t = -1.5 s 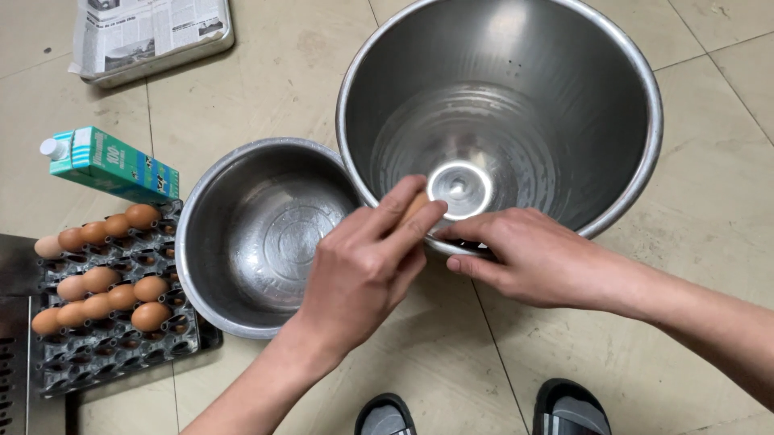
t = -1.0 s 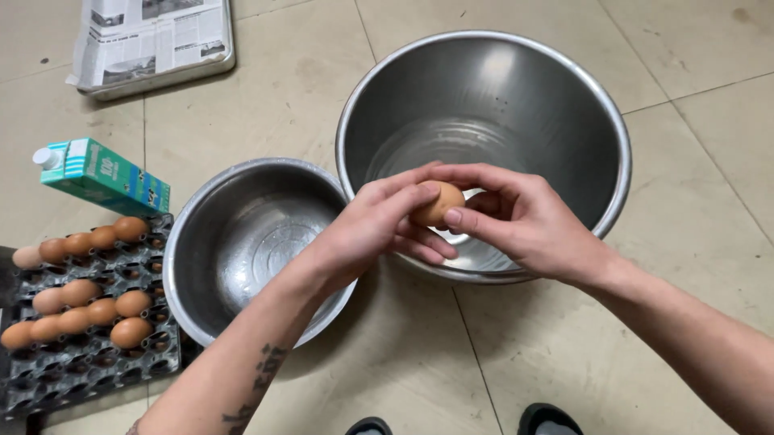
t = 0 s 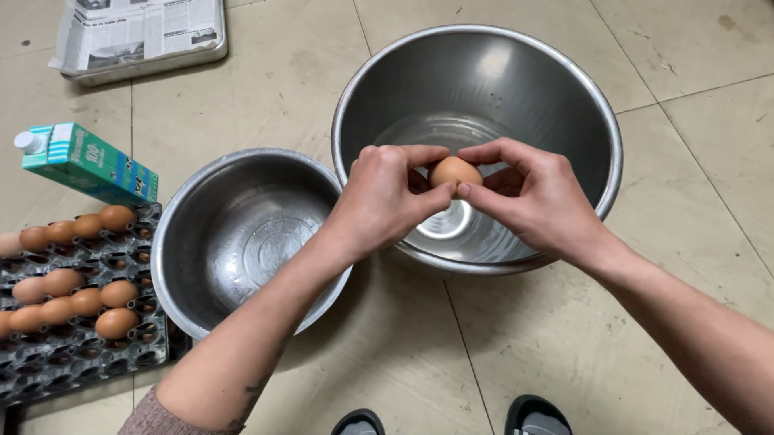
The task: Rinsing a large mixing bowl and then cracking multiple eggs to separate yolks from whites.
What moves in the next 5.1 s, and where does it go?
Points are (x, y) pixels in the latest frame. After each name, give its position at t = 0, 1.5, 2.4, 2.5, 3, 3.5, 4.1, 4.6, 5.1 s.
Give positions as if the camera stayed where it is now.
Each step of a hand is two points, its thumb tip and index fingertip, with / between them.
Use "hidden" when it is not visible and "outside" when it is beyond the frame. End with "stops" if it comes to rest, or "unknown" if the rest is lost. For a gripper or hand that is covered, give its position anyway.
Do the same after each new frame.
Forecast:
brown egg: (455, 176) (448, 156) (420, 139) (410, 131) (465, 158) (442, 155) (471, 165) (460, 162) (426, 159)
left hand: (455, 188)/(445, 155) (438, 163)/(442, 140) (404, 159)/(436, 102) (400, 163)/(434, 118) (447, 181)/(463, 131) (437, 173)/(443, 124) (409, 159)/(432, 117) (448, 185)/(455, 135) (428, 170)/(435, 134)
right hand: (461, 195)/(460, 158) (490, 171)/(489, 121) (484, 177)/(478, 126) (484, 177)/(478, 127) (473, 179)/(472, 127) (484, 175)/(484, 123) (478, 185)/(476, 134) (470, 179)/(472, 127) (477, 190)/(458, 135)

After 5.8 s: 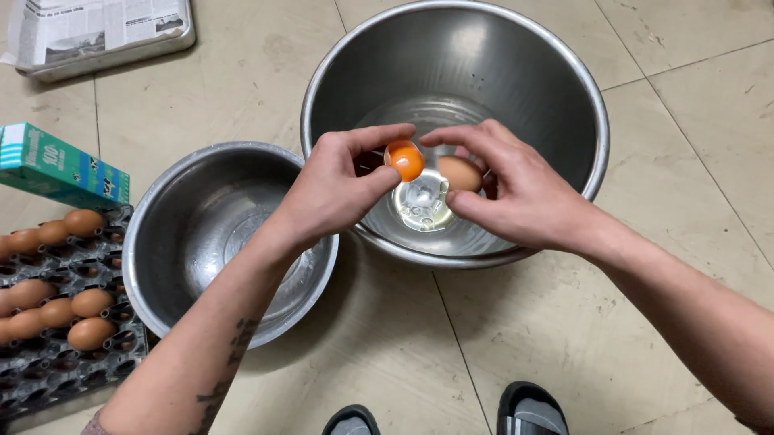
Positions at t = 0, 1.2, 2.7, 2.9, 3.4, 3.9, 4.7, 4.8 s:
brown egg: (404, 160) (389, 139) (204, 201) (450, 179) (332, 140) (423, 163) (71, 266) (78, 264)
left hand: (403, 168)/(416, 131) (381, 155)/(389, 110) (208, 202)/(209, 182) (217, 231)/(222, 193) (337, 157)/(326, 114) (424, 183)/(416, 141) (85, 263)/(63, 254) (89, 266)/(70, 254)
right hand: (459, 199)/(423, 148) (447, 206)/(425, 133) (462, 204)/(437, 167) (452, 200)/(430, 163) (444, 185)/(442, 138) (437, 192)/(433, 132) (434, 164)/(427, 118) (441, 165)/(433, 122)

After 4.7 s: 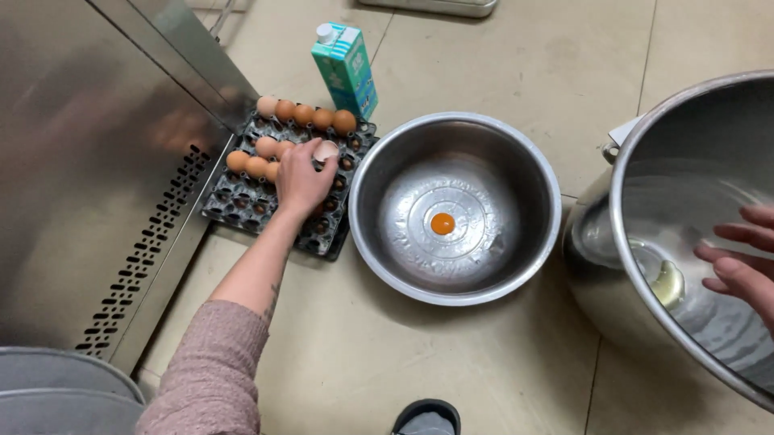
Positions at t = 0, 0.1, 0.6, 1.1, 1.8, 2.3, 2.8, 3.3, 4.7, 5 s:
brown egg: hidden hidden hidden hidden (554, 214) (699, 288) (695, 300) (692, 295) (710, 271) outside
left hand: (334, 154)/(321, 139) (331, 157)/(323, 141) (338, 186)/(316, 172) (328, 183)/(312, 172) (555, 222)/(576, 189) (672, 313)/(742, 289) (644, 323)/(738, 316) (642, 323)/(730, 313) (730, 266)/(718, 250) outside/(771, 216)
right hand: (721, 258)/(744, 207) (728, 265)/(746, 215) (706, 259)/(713, 215) (723, 269)/(730, 223) (704, 286)/(697, 243) (677, 334)/(648, 306) (679, 332)/(645, 322) (678, 332)/(647, 326) (722, 316)/(732, 241) (771, 294)/outside

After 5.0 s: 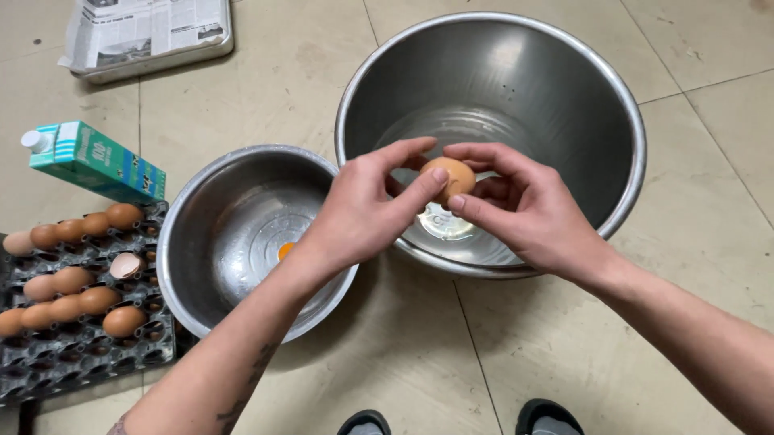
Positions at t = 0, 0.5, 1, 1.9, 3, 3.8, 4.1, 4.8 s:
brown egg: (449, 180) (449, 181) (450, 179) (453, 176) (429, 142) (434, 153) (436, 155) (449, 144)
left hand: (443, 173)/(438, 141) (447, 200)/(450, 163) (458, 193)/(448, 159) (461, 189)/(448, 152) (406, 141)/(428, 136) (415, 150)/(436, 144) (419, 150)/(438, 144) (451, 165)/(454, 117)
right hand: (453, 202)/(443, 156) (444, 204)/(450, 168) (449, 195)/(449, 163) (460, 191)/(458, 158) (510, 159)/(482, 130) (483, 176)/(470, 139) (481, 175)/(470, 141) (469, 181)/(463, 141)

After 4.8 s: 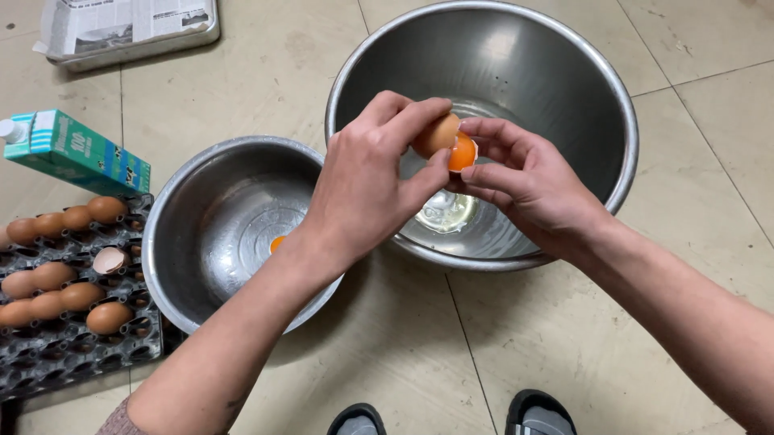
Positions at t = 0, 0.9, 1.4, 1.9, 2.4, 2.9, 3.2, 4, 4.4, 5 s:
brown egg: (441, 135) (417, 137) (440, 147) (417, 141) (405, 110) (436, 151) (412, 142) (353, 125) (222, 212) (192, 178)
left hand: (444, 157)/(447, 107) (430, 145)/(429, 119) (439, 149)/(439, 131) (428, 142)/(427, 119) (409, 136)/(424, 87) (440, 151)/(437, 132) (422, 139)/(420, 117) (343, 125)/(345, 104) (236, 214)/(223, 181) (194, 174)/(185, 156)
right hand: (462, 173)/(456, 132) (471, 164)/(464, 125) (461, 164)/(458, 123) (462, 172)/(453, 131) (451, 179)/(446, 138) (460, 168)/(457, 127) (476, 166)/(472, 108) (470, 183)/(463, 150) (474, 176)/(465, 137) (477, 190)/(465, 142)

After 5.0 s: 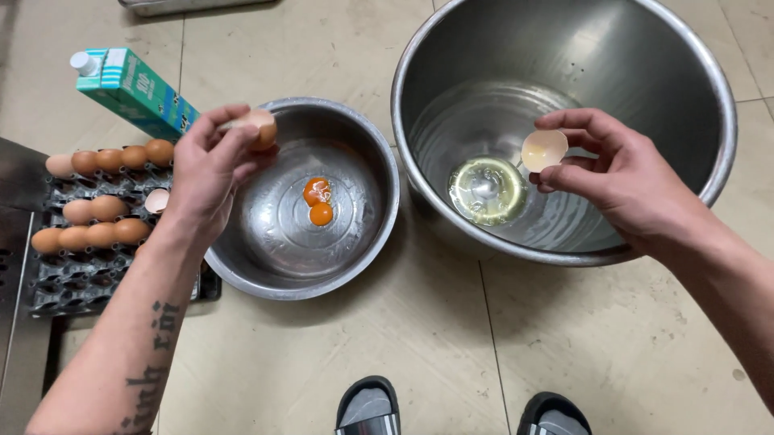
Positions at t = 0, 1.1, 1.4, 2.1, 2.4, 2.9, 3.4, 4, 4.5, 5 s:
brown egg: (255, 129) (558, 143) (559, 144) (512, 134) (515, 142) (562, 143) (563, 145) (552, 139) (548, 140) (581, 122)
left hand: (254, 127)/(247, 109) (505, 198)/(557, 156) (504, 188)/(553, 153) (512, 159)/(530, 108) (512, 166)/(552, 98) (505, 188)/(555, 131) (500, 194)/(555, 136) (498, 202)/(546, 151) (494, 194)/(527, 157) (488, 176)/(535, 116)
right hand: (542, 180)/(536, 128) (566, 167)/(541, 122) (569, 169)/(539, 122) (570, 158)/(560, 104) (566, 161)/(551, 108) (566, 170)/(537, 121) (566, 169)/(532, 123) (563, 167)/(528, 118) (557, 168)/(525, 120) (595, 150)/(564, 99)

